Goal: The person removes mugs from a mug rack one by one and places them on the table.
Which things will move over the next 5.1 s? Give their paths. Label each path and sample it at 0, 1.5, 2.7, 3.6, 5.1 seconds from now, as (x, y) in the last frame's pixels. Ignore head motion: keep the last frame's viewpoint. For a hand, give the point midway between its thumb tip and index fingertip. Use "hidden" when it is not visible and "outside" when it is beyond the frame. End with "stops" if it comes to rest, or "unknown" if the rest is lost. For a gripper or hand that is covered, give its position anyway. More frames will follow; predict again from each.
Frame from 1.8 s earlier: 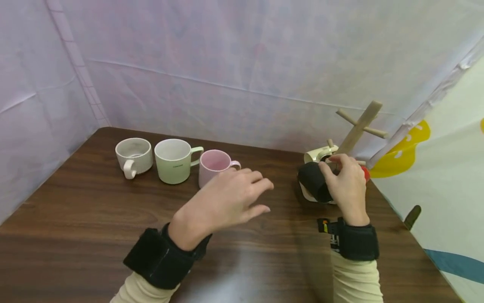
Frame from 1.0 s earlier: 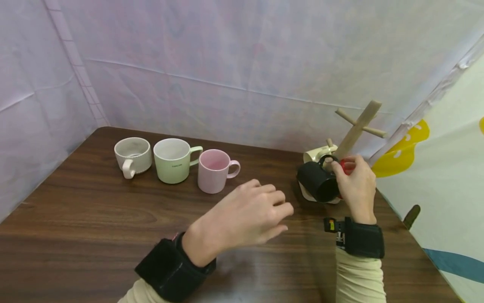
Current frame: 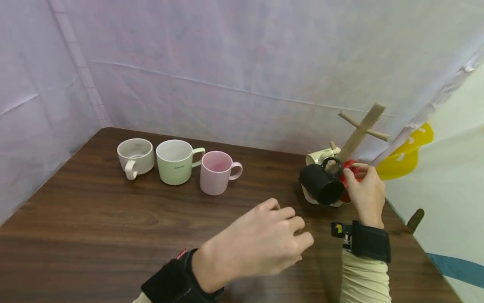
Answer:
left hand: (298, 246) (305, 262) (303, 258) (280, 258) (274, 225)
right hand: (349, 167) (337, 174) (323, 182) (325, 183) (327, 176)

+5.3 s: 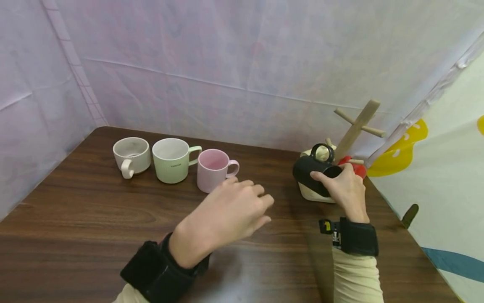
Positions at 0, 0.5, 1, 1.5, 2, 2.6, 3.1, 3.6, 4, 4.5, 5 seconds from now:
black mug: (315, 174) (315, 171) (314, 173) (306, 174) (295, 175) (286, 177) (278, 181) (270, 184) (266, 188) stops
left hand: (264, 214) (253, 200) (248, 195) (236, 186) (233, 185) (233, 179) (234, 182) (235, 180) (238, 184) stops
right hand: (324, 170) (325, 163) (321, 161) (311, 162) (298, 164) (289, 166) (278, 170) (270, 174) (264, 177) stops

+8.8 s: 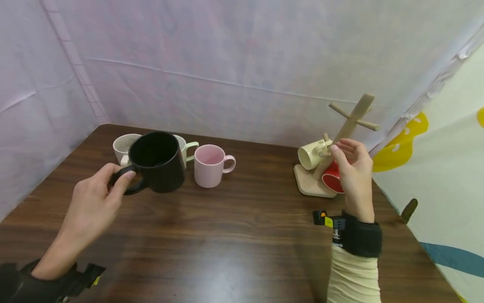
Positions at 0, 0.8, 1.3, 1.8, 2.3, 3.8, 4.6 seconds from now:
black mug: (157, 162) (139, 170) (134, 171) (132, 175) (128, 178) (118, 182) (118, 183)
left hand: (130, 175) (113, 183) (110, 184) (107, 187) (104, 189) (95, 193) (97, 195)
right hand: (333, 143) (344, 148) (345, 157) (345, 165) (344, 165) (343, 163) (348, 165)

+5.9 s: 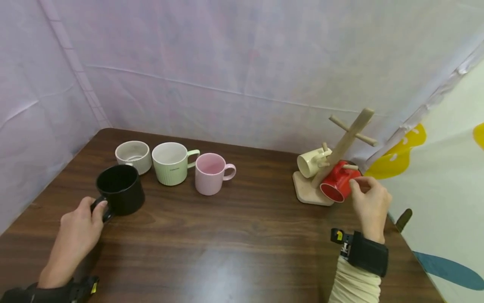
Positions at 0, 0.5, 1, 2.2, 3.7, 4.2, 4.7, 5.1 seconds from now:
left hand: (100, 204) (101, 199) (123, 183) (243, 214) (292, 253) (293, 259) (296, 265) (295, 264)
right hand: (351, 179) (352, 180) (354, 180) (358, 183) (353, 182) (346, 186) (337, 184) (339, 182)

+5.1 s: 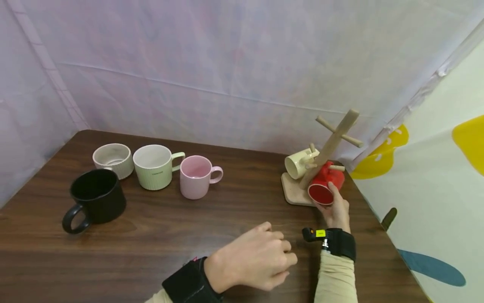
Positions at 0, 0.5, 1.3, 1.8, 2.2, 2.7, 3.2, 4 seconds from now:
red mug: (326, 183) (330, 183) (343, 185) (351, 187) (353, 187) (354, 184) (355, 180) (351, 175)
left hand: (283, 269) (282, 267) (280, 264) (280, 263) (280, 263) (277, 256) (274, 248) (263, 227)
right hand: (327, 183) (330, 182) (343, 182) (353, 184) (356, 183) (356, 179) (355, 176) (350, 172)

